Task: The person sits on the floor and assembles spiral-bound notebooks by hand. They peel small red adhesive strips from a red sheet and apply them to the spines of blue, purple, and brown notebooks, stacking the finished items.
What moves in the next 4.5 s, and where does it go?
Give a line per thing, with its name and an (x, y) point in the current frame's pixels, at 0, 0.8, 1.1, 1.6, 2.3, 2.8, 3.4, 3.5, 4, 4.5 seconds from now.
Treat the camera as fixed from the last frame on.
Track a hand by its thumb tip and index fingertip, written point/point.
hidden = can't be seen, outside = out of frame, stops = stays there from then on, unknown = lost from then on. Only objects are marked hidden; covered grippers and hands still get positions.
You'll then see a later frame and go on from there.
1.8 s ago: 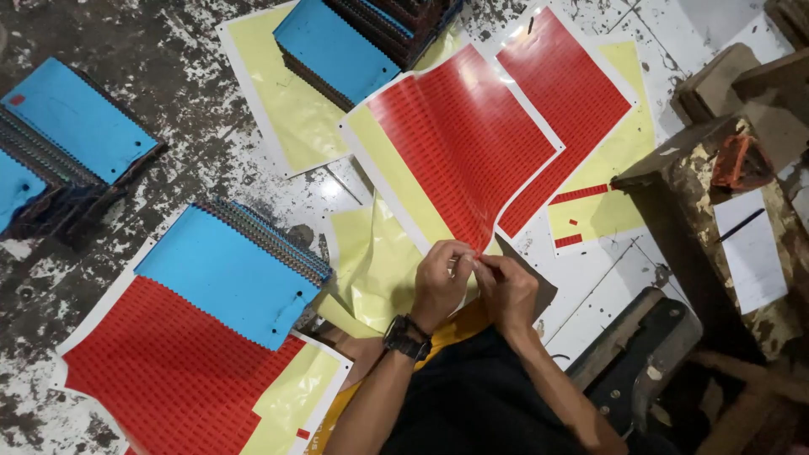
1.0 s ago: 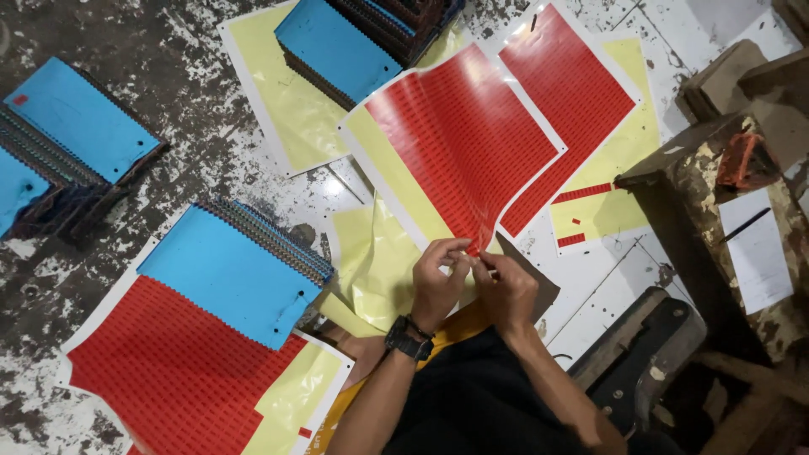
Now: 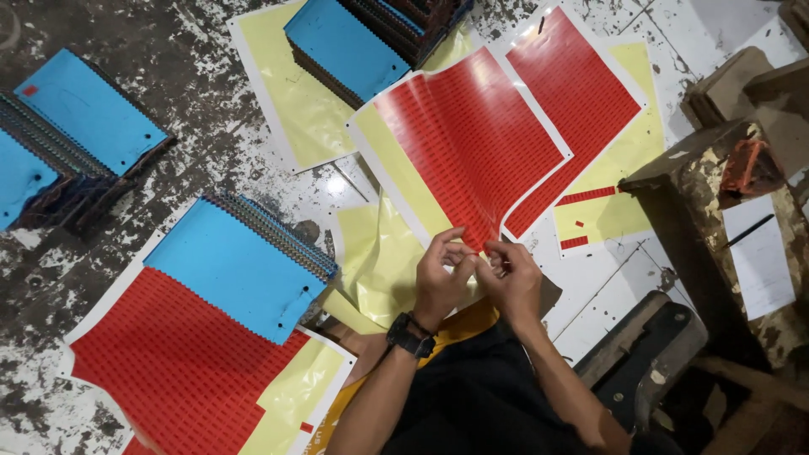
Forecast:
left hand: (472, 258)/(464, 229) (469, 261)/(454, 221) (467, 267)/(453, 225) (460, 259)/(453, 223) (464, 250)/(446, 225) (426, 231)/(418, 203) (406, 235)/(406, 206) (405, 229)/(410, 199) (400, 225)/(408, 196) (394, 228)/(404, 196)
right hand: (478, 262)/(489, 246) (476, 253)/(482, 242) (473, 252)/(482, 251) (471, 255)/(485, 243) (468, 246)/(479, 234) (462, 256)/(467, 254) (462, 234)/(473, 228) (462, 233)/(470, 232) (436, 274)/(442, 273) (459, 232)/(471, 223)

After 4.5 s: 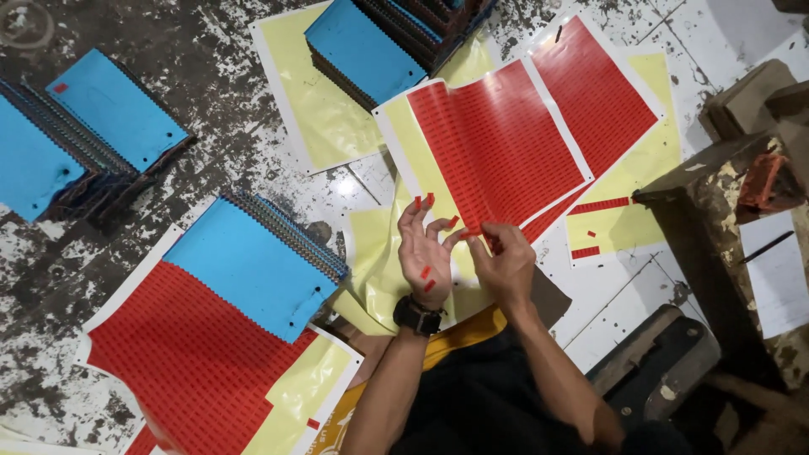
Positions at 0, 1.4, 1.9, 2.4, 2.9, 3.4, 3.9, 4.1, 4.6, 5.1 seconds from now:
red sticker sheet with yellow backing: (480, 162) (514, 154) stops
swatch booklet with blue and purple leaves: (253, 267) (253, 267) (253, 267) (270, 266) (268, 266) (274, 263) (274, 267) (266, 275) (267, 271) (275, 265)
left hand: (406, 231)/(417, 200) (243, 344)/(274, 321) (186, 306)/(182, 290) (187, 279)/(184, 255) (185, 282)/(181, 252) (176, 292)/(153, 274) (174, 293)/(158, 269) (182, 287)/(168, 259) (177, 288)/(171, 264) (186, 271)/(195, 251)
right hand: (469, 237)/(482, 229) (297, 317)/(292, 319) (206, 251)/(201, 251) (212, 248)/(208, 243) (205, 232)/(190, 223) (209, 237)/(199, 228) (235, 259)/(228, 254) (202, 261)/(196, 256) (208, 246)/(206, 245) (225, 234)/(209, 216)

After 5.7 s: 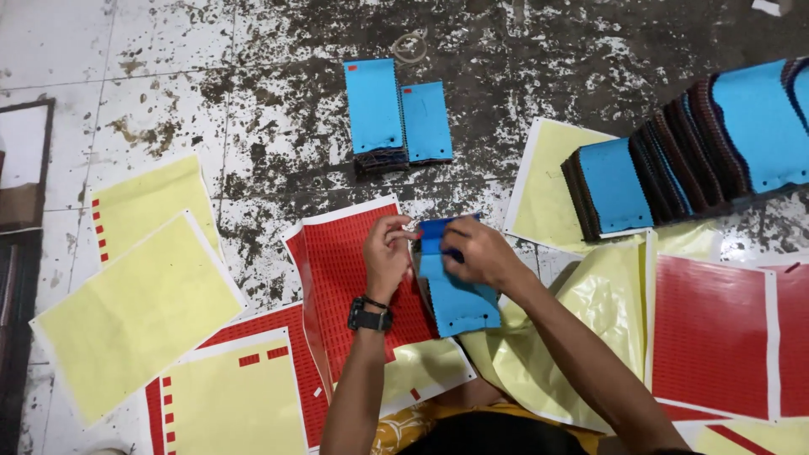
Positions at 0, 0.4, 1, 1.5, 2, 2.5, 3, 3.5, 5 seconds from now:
left hand: (399, 245)/(409, 225) (408, 242)/(419, 223) (410, 242)/(427, 233) (400, 236)/(399, 220) (407, 243)/(418, 223) (405, 243)/(423, 233) (404, 244)/(422, 231) (397, 235)/(396, 218) (431, 234)/(419, 215)
right hand: (443, 258)/(448, 248) (437, 241)/(432, 239) (439, 236)/(443, 230) (443, 232)/(448, 240) (438, 242)/(436, 241) (438, 235)/(437, 236) (436, 226)/(439, 224) (446, 279)/(448, 266) (436, 241)/(437, 239)

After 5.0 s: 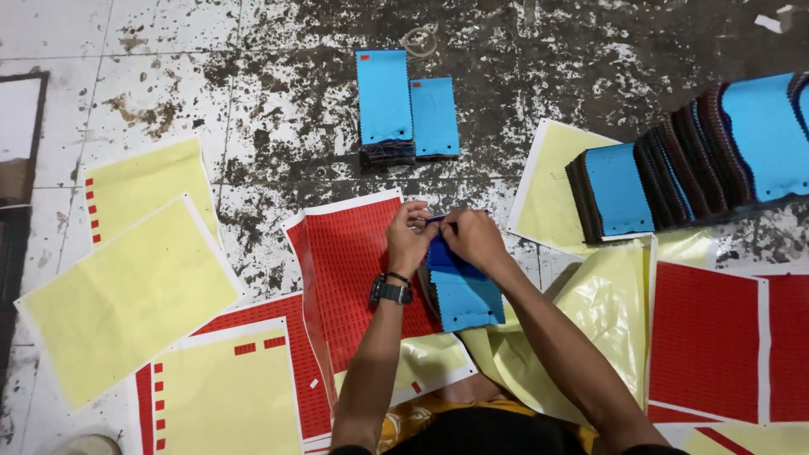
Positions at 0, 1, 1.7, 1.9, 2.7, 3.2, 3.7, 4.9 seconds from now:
left hand: (437, 225)/(426, 206) (423, 206)/(437, 202) (425, 227)/(427, 208) (421, 225)/(421, 207) (428, 241)/(425, 219) (434, 227)/(427, 212) (433, 227)/(422, 211) (423, 218)/(429, 204)
right hand: (441, 232)/(442, 231) (436, 256)/(431, 255) (443, 227)/(440, 228) (447, 230)/(443, 231) (446, 228)/(444, 227) (443, 226)/(439, 225) (449, 221)/(451, 218) (449, 229)/(445, 229)

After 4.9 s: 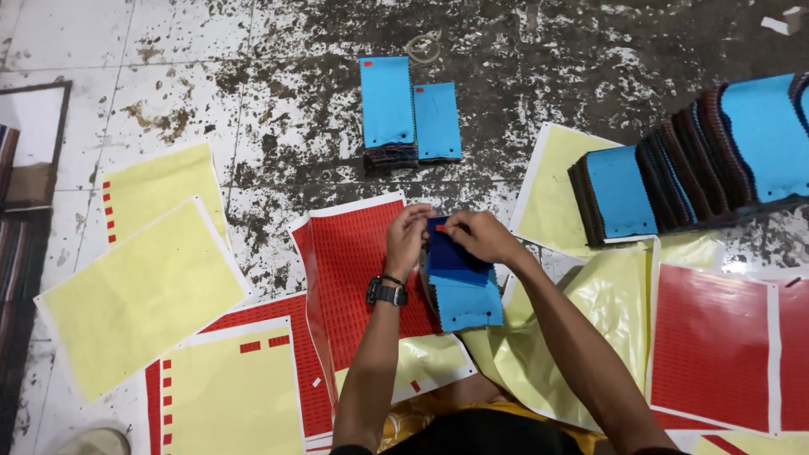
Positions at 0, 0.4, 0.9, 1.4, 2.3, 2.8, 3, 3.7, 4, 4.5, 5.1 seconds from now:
red sticker sheet with yellow backing: (705, 344) (705, 344) (705, 344) (705, 344) (705, 344) (705, 344) (705, 344) (666, 336) (653, 323) (661, 326) (660, 321)
left hand: (423, 219)/(429, 205) (434, 226)/(432, 209) (435, 227)/(429, 210) (432, 224)/(446, 231) (422, 217)/(447, 223) (441, 214)/(447, 228) (478, 250)/(478, 238) (602, 332)/(591, 293) (582, 309)/(560, 268) (611, 375)/(627, 330) (598, 371)/(610, 359)
right hand: (448, 230)/(445, 231) (441, 233)/(442, 231) (451, 218)/(461, 224) (464, 286)/(466, 268) (479, 308)/(463, 294) (458, 340)/(459, 324) (501, 348)/(501, 323) (570, 372)/(603, 359) (605, 390)/(631, 382) (597, 382)/(624, 374) (606, 370)/(611, 374)

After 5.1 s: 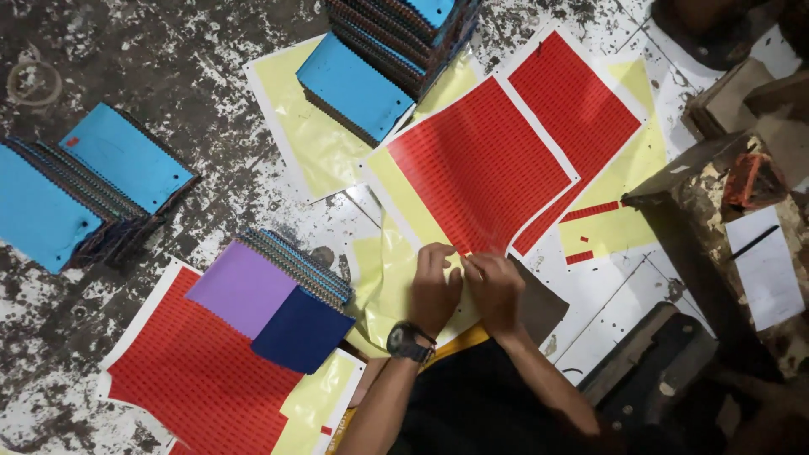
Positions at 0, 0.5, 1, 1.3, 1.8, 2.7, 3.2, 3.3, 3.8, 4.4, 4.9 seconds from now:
left hand: (455, 269)/(454, 253) (458, 256)/(453, 253) (458, 259)/(445, 235) (451, 264)/(436, 235) (455, 258)/(434, 225) (444, 240)/(423, 218) (400, 233)/(386, 205) (395, 235)/(383, 207) (383, 240)/(382, 212) stops
right hand: (459, 261)/(466, 260) (457, 256)/(472, 246) (466, 260)/(478, 243) (458, 251)/(467, 252) (455, 249)/(467, 238) (448, 242)/(462, 237) (433, 271)/(442, 262) (418, 287)/(427, 278) (451, 238)/(456, 238) (438, 255)/(455, 237) (446, 234)/(449, 237)

